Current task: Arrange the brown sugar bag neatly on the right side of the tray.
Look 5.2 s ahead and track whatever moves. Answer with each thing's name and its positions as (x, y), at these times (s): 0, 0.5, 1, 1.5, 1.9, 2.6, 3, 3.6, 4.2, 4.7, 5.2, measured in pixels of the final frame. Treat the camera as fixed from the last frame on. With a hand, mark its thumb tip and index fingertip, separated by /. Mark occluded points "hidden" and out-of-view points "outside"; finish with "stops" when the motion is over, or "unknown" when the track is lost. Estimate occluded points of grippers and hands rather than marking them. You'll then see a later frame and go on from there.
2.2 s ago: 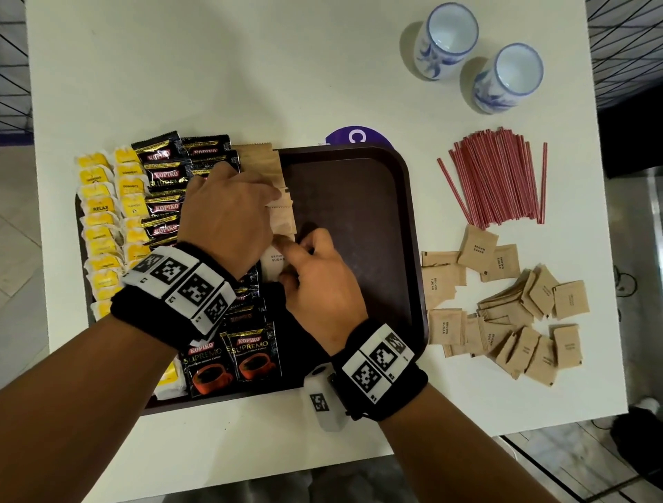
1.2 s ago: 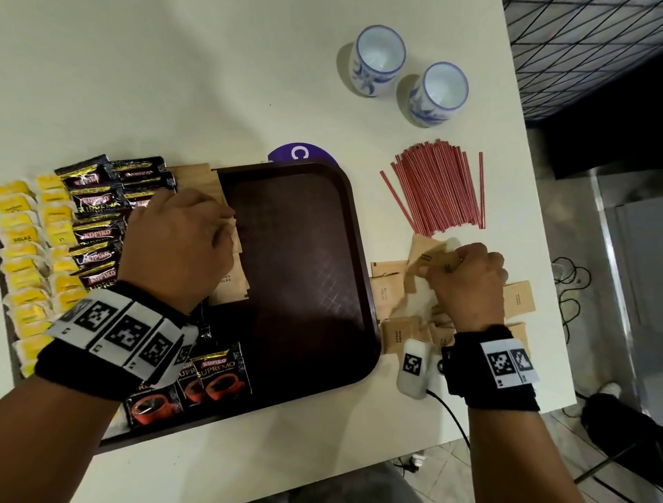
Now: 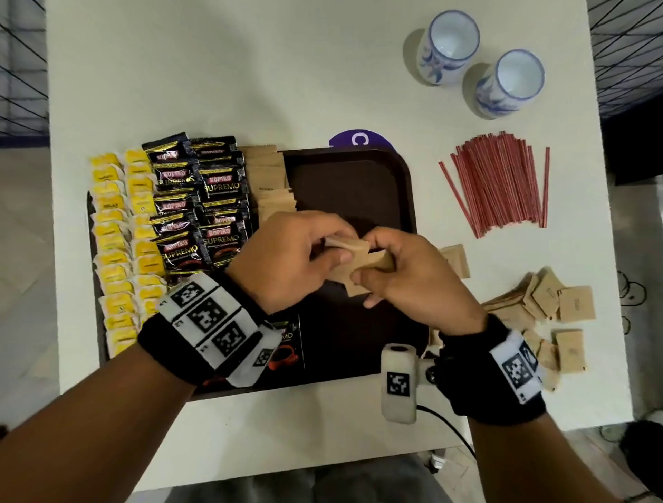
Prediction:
brown sugar packet: (346, 252) (276, 237) (290, 266) (287, 269) (286, 259) (280, 257) (280, 257) (280, 257) (280, 257) (280, 257) hidden
brown sugar packet: (365, 272) (345, 272) (332, 284) (305, 286) (289, 287) (285, 285) (284, 286) (283, 279) stops
brown sugar packet: hidden hidden hidden hidden hidden hidden hidden hidden (437, 282) (447, 266) (391, 276)
left hand: (350, 254)/(360, 235) (264, 219)/(275, 213) (283, 250)/(296, 245) (282, 252)/(292, 250) (277, 257)/(280, 250) (270, 372)/(285, 373) (255, 378)/(284, 369) (231, 398)/(272, 380) (281, 338)/(304, 322) (290, 326)/(309, 314) (315, 315)/(316, 275)
right hand: (357, 273)/(352, 259) (357, 277)/(352, 248) (348, 284)/(345, 264) (324, 274)/(310, 262) (301, 276)/(295, 263) (300, 272)/(292, 259) (300, 272)/(294, 259) (300, 271)/(299, 257) (430, 298)/(425, 245) (449, 277)/(447, 256) (381, 294)/(383, 279)

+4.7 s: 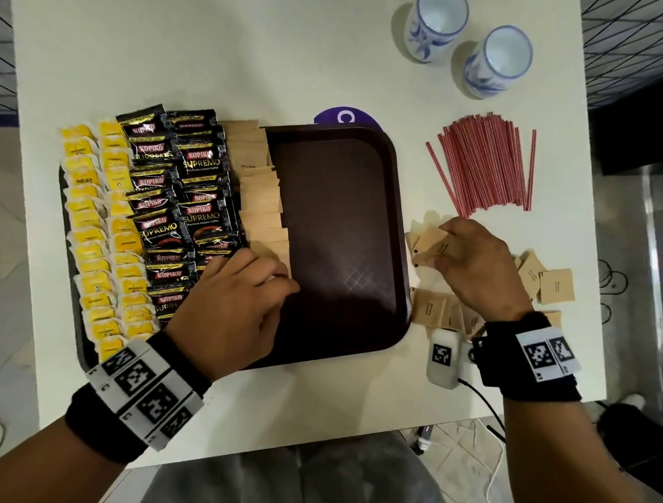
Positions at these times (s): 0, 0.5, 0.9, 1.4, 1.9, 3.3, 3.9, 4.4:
brown sugar packet: hidden (355, 268) (307, 305) (311, 288) (308, 271) (276, 290) (266, 289) (266, 289)
brown sugar packet: (435, 247) (377, 253) (301, 271) (256, 256) (236, 254) (204, 250) (206, 253) (204, 255)
left hand: (275, 303)/(295, 292) (300, 291)/(302, 251) (280, 277)/(280, 257) (245, 264)/(244, 237) (227, 260)/(223, 235) (197, 256)/(186, 231) (200, 260)/(189, 235) (197, 263)/(186, 237)
right hand: (437, 257)/(436, 236) (367, 272)/(369, 256) (305, 282)/(300, 270) (320, 281)/(311, 267) (322, 258)/(319, 256) (297, 275)/(279, 266) (290, 263)/(294, 248) (303, 246)/(294, 233)

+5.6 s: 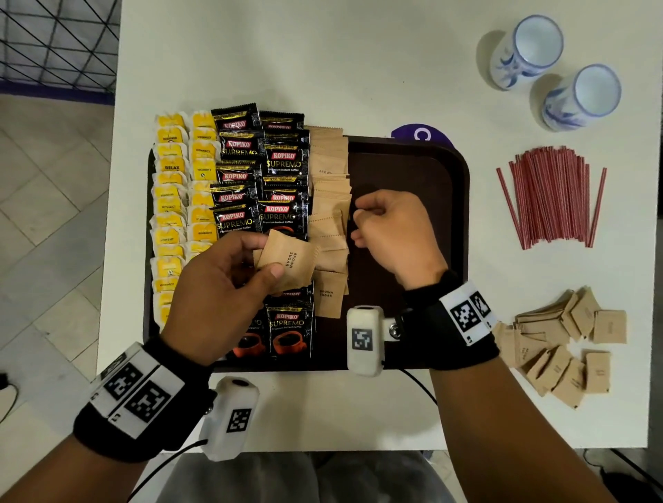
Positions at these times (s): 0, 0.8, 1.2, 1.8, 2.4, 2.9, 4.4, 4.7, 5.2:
brown sugar packet: (288, 260) (290, 263) (284, 265) (283, 268) (282, 265) (304, 261) (333, 323) (331, 317) (332, 310)
brown sugar packet: hidden hidden hidden hidden hidden hidden (281, 346) (294, 346) (335, 348)
left hand: (279, 269)/(276, 243) (277, 269)/(274, 245) (274, 271)/(269, 246) (272, 274)/(268, 250) (271, 273)/(267, 247) (293, 266)/(289, 246) (284, 328)/(283, 314) (291, 330)/(299, 317) (321, 333)/(329, 318)
right hand: (352, 212)/(343, 204) (337, 227)/(328, 204) (335, 230)/(326, 208) (338, 225)/(337, 221) (363, 202)/(355, 191) (334, 242)/(343, 230) (344, 306)/(342, 294) (340, 300)/(339, 286) (346, 340)/(344, 335)

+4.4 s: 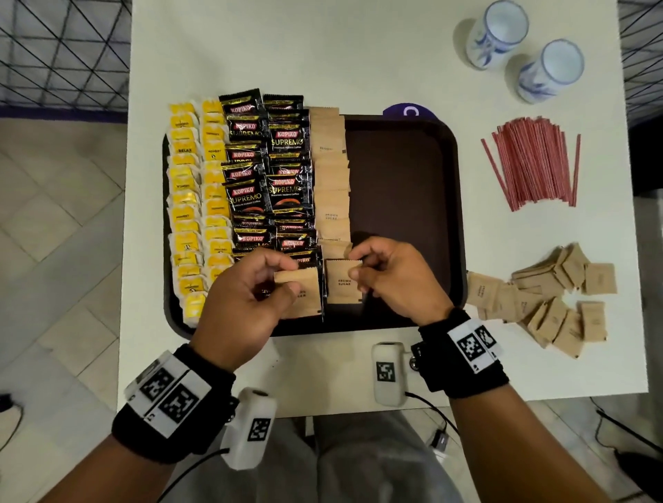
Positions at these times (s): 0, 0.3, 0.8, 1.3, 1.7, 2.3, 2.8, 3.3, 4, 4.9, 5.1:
brown sugar packet: (343, 281) (340, 274) (342, 260) stops
brown sugar packet: (298, 292) (309, 295) (344, 299) (334, 296) (342, 298) stops
brown sugar packet: hidden hidden hidden hidden hidden hidden hidden (455, 224) (441, 168) (420, 94) (409, 97)
left hand: (299, 283)/(297, 268) (305, 287)/(312, 273) (333, 289)/(339, 274) (292, 268)/(303, 253) (353, 275)/(366, 262) (397, 264)/(406, 254) (390, 268)/(399, 256) (406, 236)/(411, 220) (397, 226)/(387, 181) (357, 212)/(347, 162) (354, 215)/(345, 160)
right hand: (351, 271)/(349, 259) (347, 265)/(345, 251) (356, 299)/(354, 293) (350, 287)/(358, 283) (545, 283)/(566, 261) (544, 270)/(544, 252) (597, 264)/(582, 251) (425, 277)/(412, 267) (406, 207)/(410, 184) (411, 143)/(401, 117) (408, 134)/(397, 123)

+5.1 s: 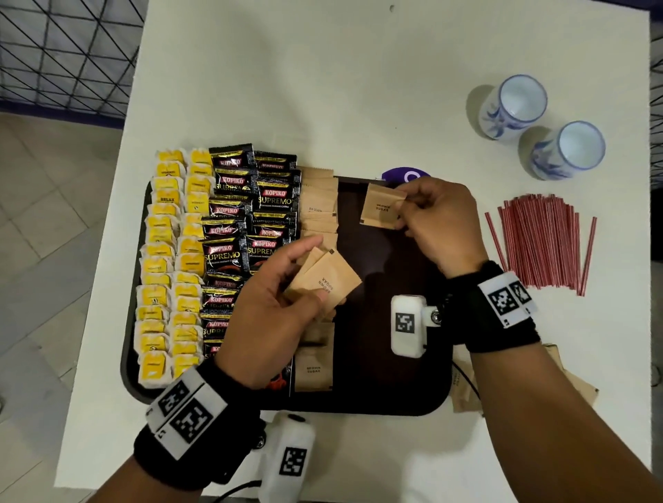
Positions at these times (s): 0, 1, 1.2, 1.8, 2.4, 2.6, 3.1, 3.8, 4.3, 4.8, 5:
brown sugar packet: (383, 206) (353, 190) (354, 182) stops
brown sugar packet: (330, 280) (326, 287) (325, 286) (336, 274) (355, 274) (351, 272) (365, 207) (356, 202) (355, 191) stops
brown sugar packet: (309, 263) (293, 272) (292, 271) (304, 257) (324, 255) (317, 260) (309, 266) (309, 269) (327, 273) (366, 223) (361, 218)
left hand: (327, 297)/(323, 239) (311, 296)/(308, 256) (314, 295)/(307, 248) (316, 274)/(313, 235) (314, 270)/(295, 219) (319, 275)/(328, 255) (294, 271)/(304, 260) (297, 278)/(301, 263) (316, 280)/(324, 253) (316, 285)/(314, 260) (318, 303)/(320, 281)
right hand: (402, 204)/(390, 195) (375, 178)/(368, 174) (383, 181)/(383, 169) (347, 274)/(335, 253) (365, 264)/(358, 263) (364, 265)/(355, 262) (375, 216)/(379, 211) (372, 209)/(370, 204) (332, 276)/(321, 245) (377, 234)/(380, 227) (375, 225)/(377, 219)

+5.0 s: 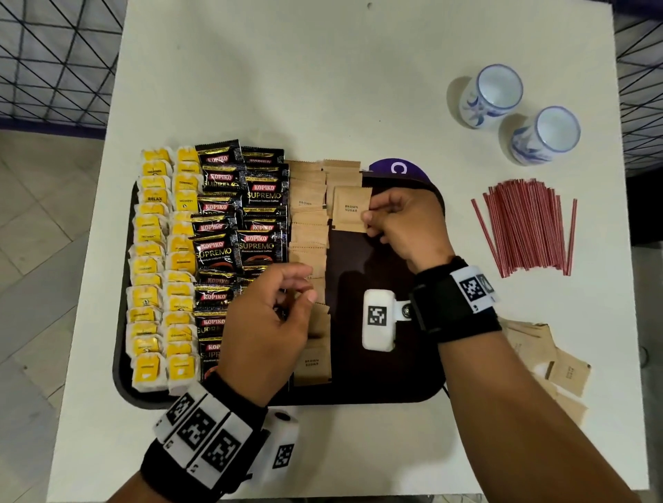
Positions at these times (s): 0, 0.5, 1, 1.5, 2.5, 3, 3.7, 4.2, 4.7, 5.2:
brown sugar packet: hidden hidden hidden (560, 312) (345, 288) (334, 278) (351, 229) (350, 220) (351, 209) (355, 207)
brown sugar packet: hidden hidden hidden hidden (406, 334) (424, 313) (395, 267) (371, 249) (350, 238) (355, 237)
bunch of brown sugar packets: hidden hidden (538, 343) (562, 348) (393, 354) (410, 315) stops
left hand: (313, 292)/(314, 270) (324, 304)/(331, 284) (374, 318)/(384, 300) (378, 332)/(388, 308) (340, 308)/(333, 273) (338, 253)/(346, 247) (349, 211)/(355, 211) (338, 198)/(351, 200) (335, 196)/(348, 194) (351, 225)/(352, 215)
right hand: (365, 215)/(367, 209) (438, 255)/(440, 247) (496, 355)/(520, 321) (545, 326)/(561, 320) (402, 339)/(392, 319) (421, 317)/(420, 309) (408, 263)/(414, 248) (387, 236)/(386, 227) (364, 222)/(363, 217) (396, 278)/(400, 248)

